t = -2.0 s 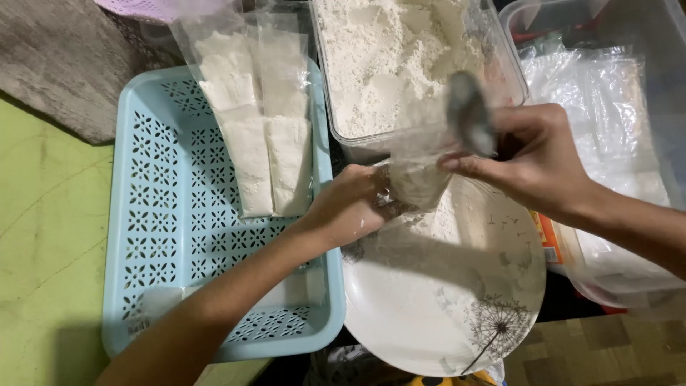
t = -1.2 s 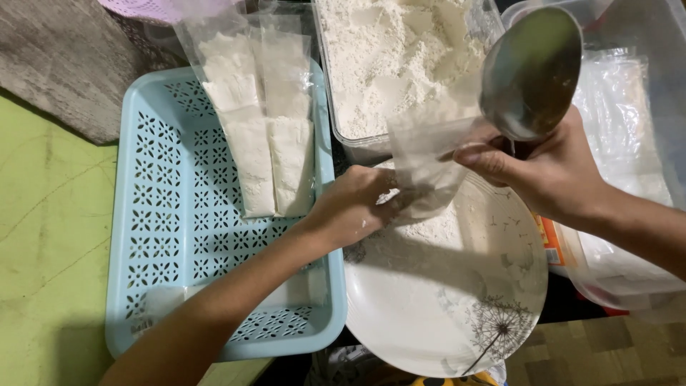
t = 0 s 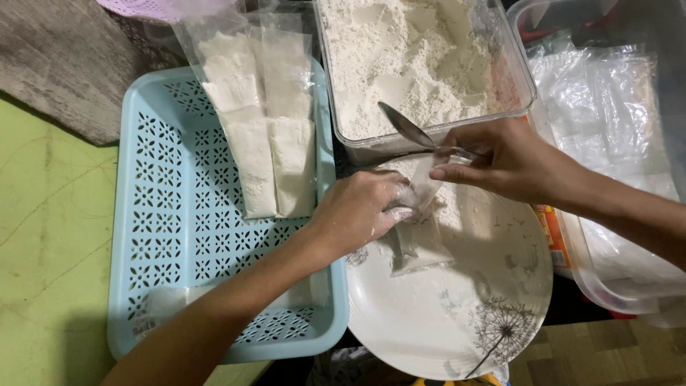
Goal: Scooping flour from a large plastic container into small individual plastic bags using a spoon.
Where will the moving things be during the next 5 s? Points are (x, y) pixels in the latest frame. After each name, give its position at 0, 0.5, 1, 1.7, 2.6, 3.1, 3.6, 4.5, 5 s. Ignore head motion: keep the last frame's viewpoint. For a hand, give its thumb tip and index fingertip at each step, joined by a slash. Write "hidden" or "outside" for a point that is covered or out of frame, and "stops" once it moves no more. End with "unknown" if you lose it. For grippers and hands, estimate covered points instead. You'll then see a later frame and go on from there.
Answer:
metal spoon: (434, 147) (442, 188) (437, 199) (447, 42) (426, 77) (440, 47) (450, 73) (509, 124) (501, 120)
left hand: (399, 213)/(417, 207) (416, 193)/(398, 196) (405, 216)/(399, 221) (401, 187)/(377, 197) (386, 194)/(413, 181) (384, 190)/(423, 177) (398, 191)/(409, 187) (411, 196)/(362, 197) (418, 197)/(418, 185)
right hand: (442, 179)/(439, 172) (441, 194)/(429, 174) (444, 192)/(424, 182) (472, 31)/(462, 30) (445, 88)/(476, 82) (476, 38)/(460, 30) (472, 68)/(461, 63) (553, 116)/(541, 103) (531, 114)/(529, 96)

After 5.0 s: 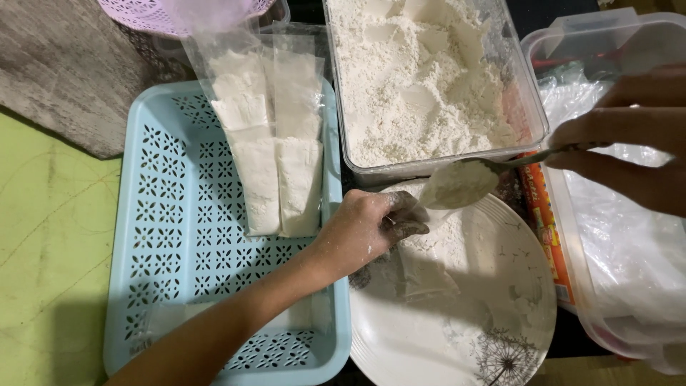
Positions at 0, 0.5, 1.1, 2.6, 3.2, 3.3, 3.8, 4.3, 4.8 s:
metal spoon: (514, 163) (461, 183) (490, 91) (485, 121) (527, 155) (530, 167) (518, 169) (494, 174) (467, 188)
left hand: (427, 234)/(427, 221) (427, 230)/(424, 210) (398, 227)/(398, 225) (426, 236)/(411, 222) (406, 230)/(379, 231) (411, 228)/(380, 229) (402, 226)/(378, 229) (409, 227)/(411, 217) (431, 230)/(425, 202)
right hand: (546, 161)/(545, 142) (517, 181)/(510, 167) (519, 80)/(542, 84) (505, 120)/(509, 112) (559, 156)/(553, 141) (566, 165)/(560, 148) (544, 167)/(539, 148) (519, 174)/(533, 161) (523, 179)/(499, 177)

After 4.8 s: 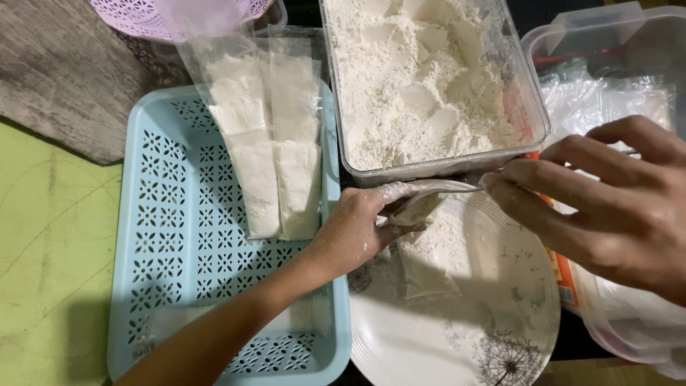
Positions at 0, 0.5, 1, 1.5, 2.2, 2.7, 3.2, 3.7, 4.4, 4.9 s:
metal spoon: (463, 189) (493, 88) (478, 110) (487, 112) (505, 149) (524, 172) (501, 174) (474, 189) (457, 193) (505, 97)
left hand: (429, 231)/(423, 202) (406, 220)/(388, 224) (415, 227)/(403, 218) (418, 227)/(405, 216) (419, 224)/(399, 220) (424, 232)/(420, 204) (415, 224)/(405, 223) (425, 230)/(417, 205) (418, 233)/(423, 216) (413, 225)/(395, 218)
right hand: (519, 179)/(495, 177) (524, 84)/(532, 75) (518, 106)/(499, 104) (509, 110)/(507, 101) (526, 148)/(524, 131) (545, 171)/(540, 151) (525, 178)/(536, 154) (529, 190)/(506, 173) (524, 196)/(480, 176) (567, 85)/(563, 86)

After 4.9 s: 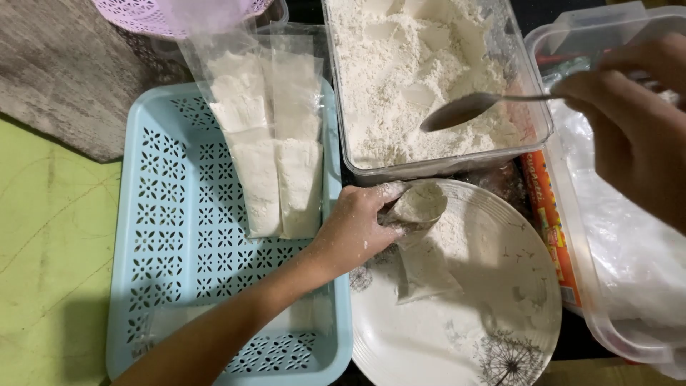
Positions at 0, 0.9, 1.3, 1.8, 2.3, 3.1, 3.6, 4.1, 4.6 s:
metal spoon: (509, 98) (495, 109) (494, 121) (493, 127) (504, 127) (494, 170) (475, 193) (463, 215) (454, 218)
left hand: (416, 225)/(398, 218) (421, 229)/(411, 186) (422, 225)/(409, 195) (421, 226)/(399, 208) (415, 219)/(385, 219) (427, 230)/(414, 211) (430, 244)/(426, 207) (428, 242)/(426, 207) (428, 240)/(430, 195)
right hand: (572, 86)/(568, 87) (522, 103)/(520, 95) (529, 114)/(524, 110) (529, 116)/(520, 113) (536, 124)/(530, 109) (518, 172)/(531, 151) (504, 188)/(514, 178) (509, 203)/(480, 204) (505, 215)/(480, 203)

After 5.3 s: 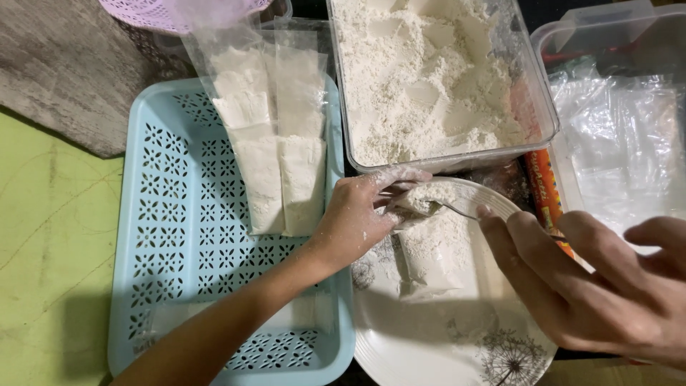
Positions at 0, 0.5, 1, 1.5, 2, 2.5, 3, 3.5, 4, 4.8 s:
metal spoon: (459, 211) (475, 196) (494, 152) (507, 123) (539, 129) stops
small plastic bag of flour: (429, 240) (427, 238) (426, 234) (422, 233) (423, 227) (426, 225) (422, 228) (460, 195) (462, 194) (443, 205)
left hand: (408, 214)/(427, 176) (386, 207)/(414, 161) (410, 211)/(412, 161) (413, 206)/(420, 169) (391, 202)/(409, 159) (413, 208)/(412, 175) (413, 208)/(417, 186) (436, 246)/(429, 231) (425, 226)/(430, 208) (426, 237)/(431, 194)
right hand: (534, 239)/(494, 211) (551, 283)/(527, 195) unknown

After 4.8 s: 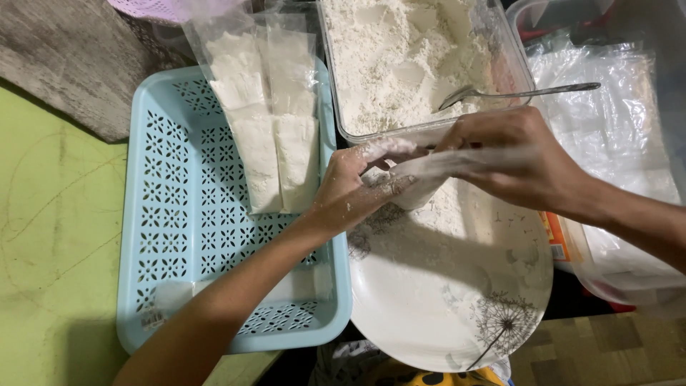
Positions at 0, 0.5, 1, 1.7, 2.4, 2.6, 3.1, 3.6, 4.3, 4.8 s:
small plastic bag of flour: (431, 172) (432, 164) (319, 127) (299, 176) stops
empty clear plastic bag: hidden hidden hidden hidden hidden hidden hidden (606, 166) (548, 194) (409, 226)
left hand: (410, 186)/(416, 153) (402, 175)/(404, 172) (299, 86)/(296, 99) (291, 116)/(286, 128) (314, 97)/(261, 55) (398, 194)/(406, 201) (394, 235)/(400, 236) (397, 242)/(422, 223) (402, 231)/(436, 224) (407, 170)/(435, 183)
right hand: (440, 168)/(437, 158) (450, 154)/(435, 146) (454, 135)/(442, 132) (446, 154)/(434, 147) (436, 193)/(425, 182) (439, 202)/(434, 195) (547, 169)/(526, 163) (598, 143)/(635, 117) (522, 190)/(496, 162) (429, 256)/(416, 241)

